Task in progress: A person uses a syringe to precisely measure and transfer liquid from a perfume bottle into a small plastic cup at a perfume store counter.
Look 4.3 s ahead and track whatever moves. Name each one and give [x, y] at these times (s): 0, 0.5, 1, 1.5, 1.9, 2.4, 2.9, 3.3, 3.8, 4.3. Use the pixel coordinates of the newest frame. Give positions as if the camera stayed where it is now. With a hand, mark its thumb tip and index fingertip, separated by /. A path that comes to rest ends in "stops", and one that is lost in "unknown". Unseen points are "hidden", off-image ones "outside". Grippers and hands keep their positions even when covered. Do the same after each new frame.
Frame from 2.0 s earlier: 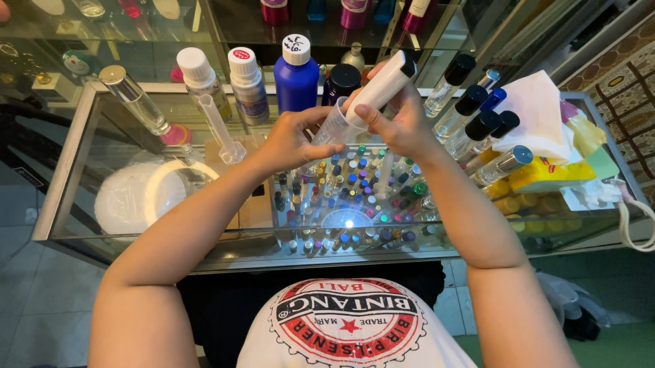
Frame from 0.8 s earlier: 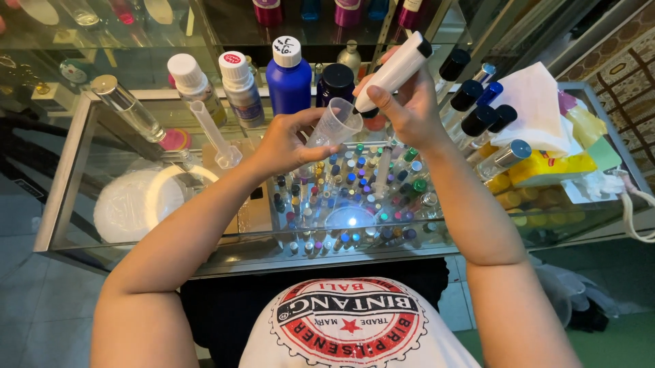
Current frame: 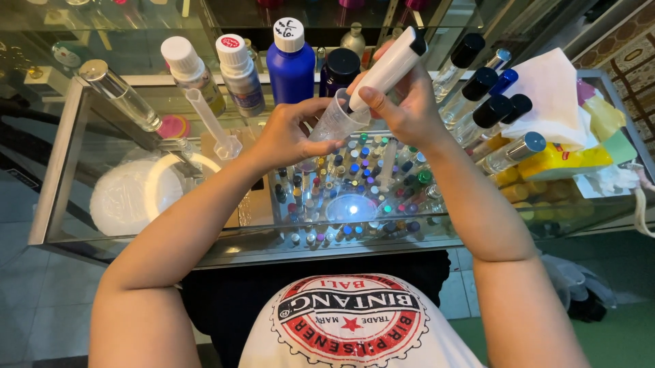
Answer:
white handheld electric mixer: [387, 70] [383, 75] [397, 63] [406, 59] [399, 63] [387, 70] [383, 74] [394, 65] [403, 59] [391, 68]
right hand: [362, 90]/[376, 61] [358, 94]/[370, 65] [372, 84]/[387, 53] [381, 81]/[396, 49] [374, 85]/[389, 54] [362, 92]/[375, 60] [359, 94]/[372, 63] [369, 86]/[383, 56] [378, 81]/[393, 52] [366, 89]/[380, 58]

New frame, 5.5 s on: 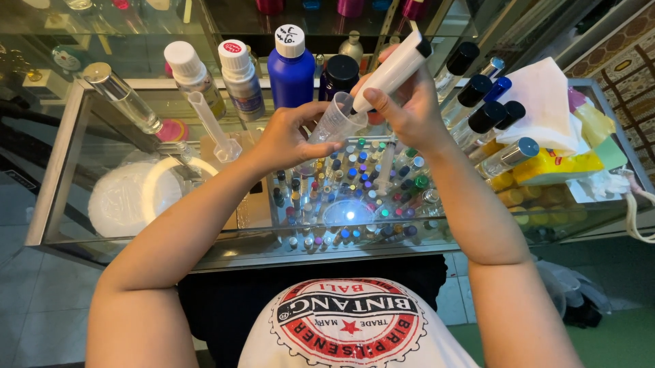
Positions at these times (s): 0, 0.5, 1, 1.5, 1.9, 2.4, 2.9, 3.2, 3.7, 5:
white handheld electric mixer: [391, 72] [402, 64] [388, 73] [379, 82] [385, 74] [394, 68] [394, 68] [387, 74] [377, 82] [399, 69]
right hand: [367, 93]/[381, 63] [378, 83]/[394, 56] [366, 92]/[380, 64] [355, 100]/[369, 72] [362, 94]/[376, 66] [371, 88]/[386, 58] [370, 88]/[385, 59] [364, 93]/[378, 65] [354, 101]/[368, 72] [375, 89]/[390, 58]

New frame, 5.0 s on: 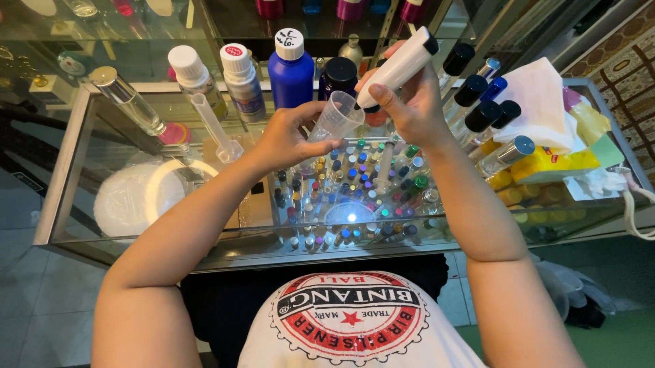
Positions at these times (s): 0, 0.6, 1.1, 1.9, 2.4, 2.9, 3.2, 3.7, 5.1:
white handheld electric mixer: [395, 68] [391, 71] [379, 79] [387, 74] [396, 67] [394, 69] [387, 73] [377, 82] [398, 65]
right hand: [372, 89]/[387, 58] [367, 93]/[383, 61] [356, 101]/[369, 69] [363, 95]/[379, 64] [373, 86]/[388, 58] [369, 88]/[386, 59] [363, 93]/[378, 65] [354, 103]/[369, 70] [375, 85]/[392, 56]

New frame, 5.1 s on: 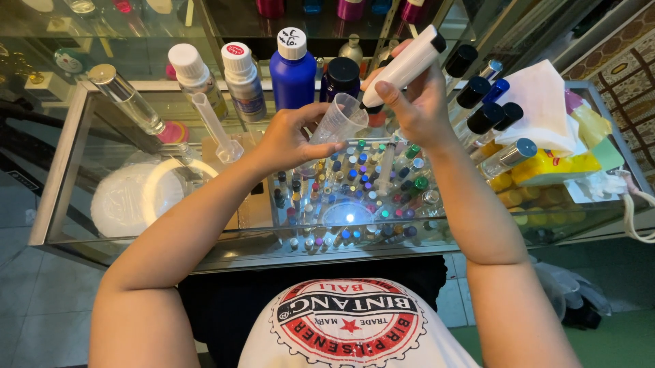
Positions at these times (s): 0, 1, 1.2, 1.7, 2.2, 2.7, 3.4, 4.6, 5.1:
clear plastic measuring cup: [340, 121] [339, 120] [338, 122] [336, 122] [337, 121] [337, 118] [326, 112] [320, 114] [319, 112]
white handheld electric mixer: [402, 66] [388, 75] [385, 78] [377, 84] [389, 74] [398, 69] [437, 53] [437, 50] [455, 41]
left hand: [342, 149]/[343, 109] [341, 149]/[343, 109] [341, 149]/[343, 110] [342, 149]/[343, 110] [341, 148]/[343, 109] [339, 146]/[341, 107] [334, 141]/[321, 111] [332, 143]/[329, 115] [329, 142]/[327, 115]
right hand: [378, 86]/[396, 57] [365, 96]/[380, 66] [363, 100]/[377, 68] [355, 104]/[368, 74] [366, 95]/[381, 65] [378, 84]/[390, 59] [419, 61]/[432, 36] [423, 55]/[429, 37] [453, 47]/[450, 28]

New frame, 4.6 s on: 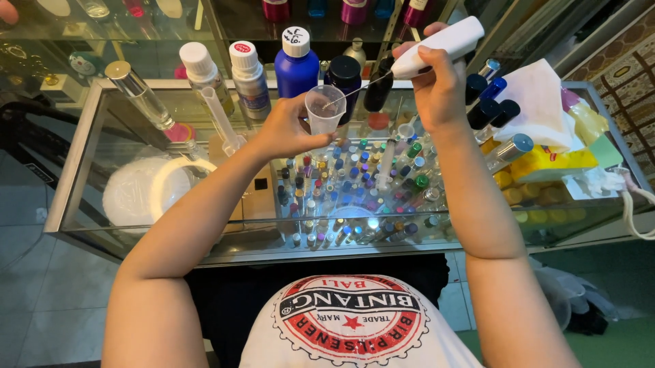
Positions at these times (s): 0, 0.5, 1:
white handheld electric mixer: [436, 48] [453, 38] [492, 155]
right hand: [423, 52]/[428, 35] [451, 44]/[449, 27] [468, 162]/[520, 151]

